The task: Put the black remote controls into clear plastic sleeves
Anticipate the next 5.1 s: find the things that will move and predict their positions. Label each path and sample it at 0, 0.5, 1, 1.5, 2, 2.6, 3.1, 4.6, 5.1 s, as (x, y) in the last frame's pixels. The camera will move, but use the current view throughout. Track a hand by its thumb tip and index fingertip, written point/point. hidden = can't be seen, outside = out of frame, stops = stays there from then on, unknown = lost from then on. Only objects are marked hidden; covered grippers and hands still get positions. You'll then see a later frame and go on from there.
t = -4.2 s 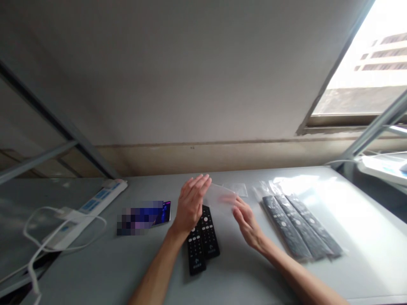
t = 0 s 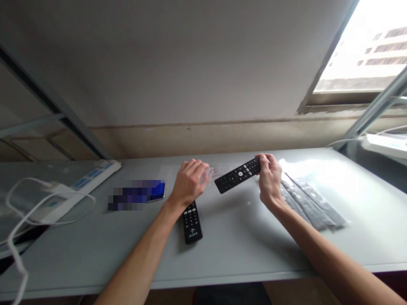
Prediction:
black remote control: (223, 183) (232, 170) (209, 179) (215, 174) (209, 174) (259, 165) (263, 192) (272, 200) (272, 200)
clear plastic sleeve: (201, 176) (199, 177) (201, 175) (214, 173) (218, 169) (264, 158) (261, 187) (271, 197) (271, 197)
clear plastic sleeve: (221, 168) (221, 168) (221, 168) (221, 168) (221, 168) (221, 168) (221, 168) (211, 155) (211, 157)
left hand: (207, 172)/(210, 171) (206, 176)/(210, 172) (218, 183)/(227, 170) (203, 176)/(206, 176) (207, 178)/(212, 166) (220, 178)/(220, 176) (216, 179)/(208, 192) (209, 173)/(206, 148) (194, 174)/(189, 146)

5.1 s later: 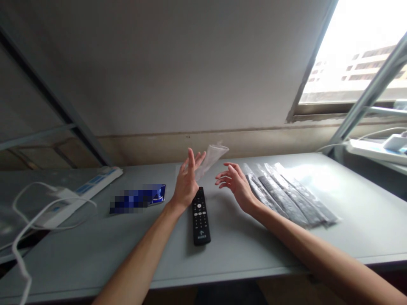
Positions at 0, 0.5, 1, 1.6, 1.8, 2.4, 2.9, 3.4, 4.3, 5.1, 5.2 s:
black remote control: (200, 216) (200, 216) (200, 216) (200, 216) (200, 216) (200, 216) (200, 216) (200, 216) (200, 216) (220, 183) (220, 180)
clear plastic sleeve: (209, 161) (208, 173) (201, 180) (203, 177) (205, 175) (207, 176) (209, 177) (205, 175) (198, 180) (190, 179) (191, 178)
left hand: (193, 177)/(188, 150) (189, 179)/(201, 151) (205, 177)/(215, 163) (208, 177)/(215, 173) (202, 175)/(211, 168) (214, 178)/(218, 173) (215, 178)/(211, 179) (199, 176)/(214, 164) (208, 180)/(210, 175) (208, 175)/(206, 173) (206, 173)/(207, 165)
right hand: (229, 166)/(225, 166) (238, 161)/(224, 165) (221, 187)/(218, 162) (219, 177)/(222, 169) (221, 176)/(225, 172) (222, 177)/(221, 171) (221, 180)/(218, 176) (223, 178)/(220, 181) (213, 197)/(203, 200) (219, 186)/(221, 179) (218, 180)/(225, 172)

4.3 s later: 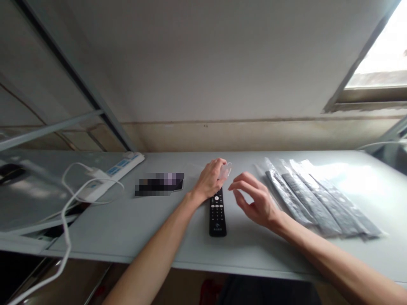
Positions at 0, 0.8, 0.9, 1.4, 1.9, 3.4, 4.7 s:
black remote control: (217, 210) (238, 177) (239, 174) (257, 155) (251, 171) (236, 171) (225, 173)
clear plastic sleeve: (215, 171) (207, 170) (208, 169) (208, 167) (213, 167) (235, 172) (230, 168)
left hand: (226, 173)/(228, 167) (227, 167)/(225, 165) (225, 166)/(226, 157) (221, 163)/(224, 161) (220, 167)/(224, 162) (226, 173)/(232, 157) (226, 174)/(230, 159)
right hand: (234, 193)/(223, 194) (237, 180)/(240, 172) (237, 174)/(244, 165) (254, 159)/(262, 155) (271, 151)/(272, 156) (250, 166)/(246, 157) (251, 158)/(248, 163)

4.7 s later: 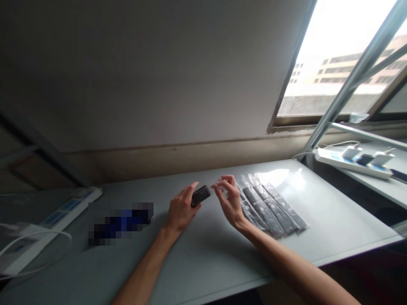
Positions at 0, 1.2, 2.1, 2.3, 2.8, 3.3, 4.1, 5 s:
black remote control: (194, 200) (218, 230) (243, 230) (243, 230) (243, 230) (243, 230) (240, 226) (209, 199)
clear plastic sleeve: (197, 197) (218, 227) (242, 228) (242, 228) (242, 228) (242, 228) (237, 222) (204, 195)
left hand: (197, 199)/(199, 185) (213, 217)/(218, 216) (203, 204)/(199, 210) (193, 204)/(198, 208) (195, 208)/(199, 213) (196, 214)/(199, 218) (193, 213)/(196, 216) (188, 202)/(191, 208)
right hand: (215, 185)/(213, 189) (209, 202)/(200, 195) (211, 201)/(207, 202) (211, 205)/(207, 202) (212, 208)/(209, 209) (212, 209)/(209, 211) (231, 206)/(226, 203) (214, 206)/(200, 202)

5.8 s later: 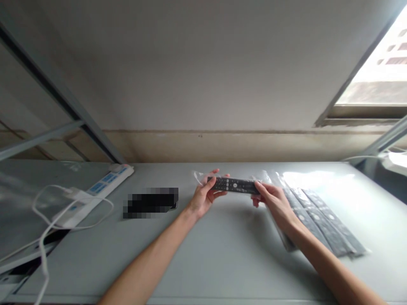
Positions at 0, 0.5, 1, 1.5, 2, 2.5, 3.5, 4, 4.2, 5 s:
black remote control: (285, 222) (285, 222) (285, 222) (285, 222) (285, 222) (285, 222) (305, 231) (274, 181) (238, 187) (238, 179)
black remote control: (234, 186) (239, 173) (230, 186) (217, 209) (215, 211) (213, 215) stops
clear plastic sleeve: (284, 220) (284, 220) (284, 220) (284, 220) (284, 220) (284, 220) (305, 226) (266, 175) (234, 184) (235, 178)
clear plastic sleeve: (230, 185) (240, 171) (285, 158) (233, 171) (234, 179) (234, 179) (234, 179) (234, 179) hidden hidden
left hand: (218, 177)/(219, 171) (214, 174)/(216, 176) (225, 184)/(226, 182) (229, 192)/(220, 175) (225, 189)/(218, 175) (224, 196)/(222, 174) (218, 192)/(219, 178) (229, 193)/(222, 176) (224, 180)/(223, 172) (206, 172)/(209, 168)
right hand: (255, 182)/(249, 193) (261, 148)/(263, 163) (322, 132)/(312, 140) (257, 165)/(264, 159) (257, 173)/(255, 160) (240, 193)/(234, 181) (282, 221)/(278, 203) (261, 185)/(258, 175) (243, 190)/(235, 182) (260, 173)/(261, 187)

